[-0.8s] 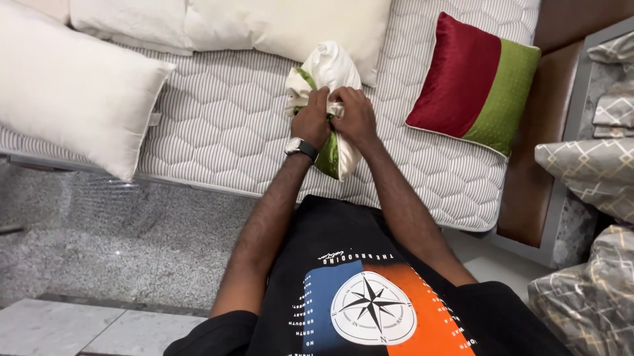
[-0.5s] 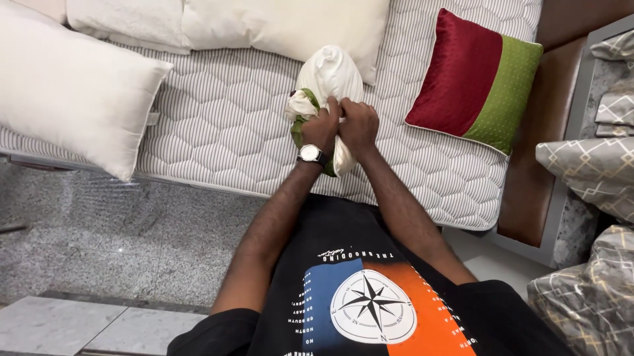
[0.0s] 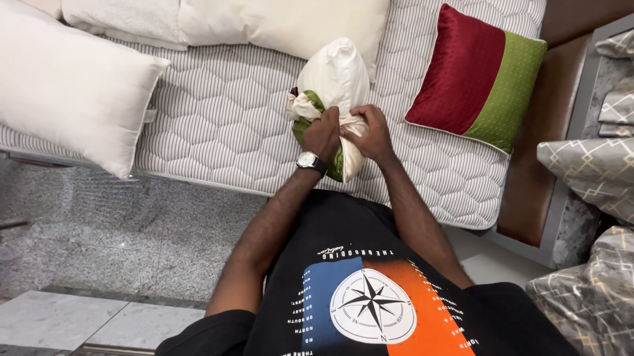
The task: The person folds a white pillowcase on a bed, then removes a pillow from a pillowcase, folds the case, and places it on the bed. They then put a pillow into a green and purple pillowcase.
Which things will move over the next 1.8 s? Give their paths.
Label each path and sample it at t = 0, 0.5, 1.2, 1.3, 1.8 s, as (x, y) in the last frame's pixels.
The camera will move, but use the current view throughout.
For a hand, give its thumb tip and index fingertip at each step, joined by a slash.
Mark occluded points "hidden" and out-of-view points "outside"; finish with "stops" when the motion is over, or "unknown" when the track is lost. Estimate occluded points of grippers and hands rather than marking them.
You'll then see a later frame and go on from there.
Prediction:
small white pillow: (335, 77) (338, 74) (346, 65) (347, 67) (350, 71)
left hand: (336, 123)/(333, 109) (347, 149)/(333, 109) (355, 134)/(354, 116) (356, 131)/(356, 119) (351, 129)/(351, 124)
right hand: (340, 134)/(353, 112) (343, 114)/(354, 111) (369, 146)/(370, 109) (369, 145)/(372, 111) (367, 130)/(377, 125)

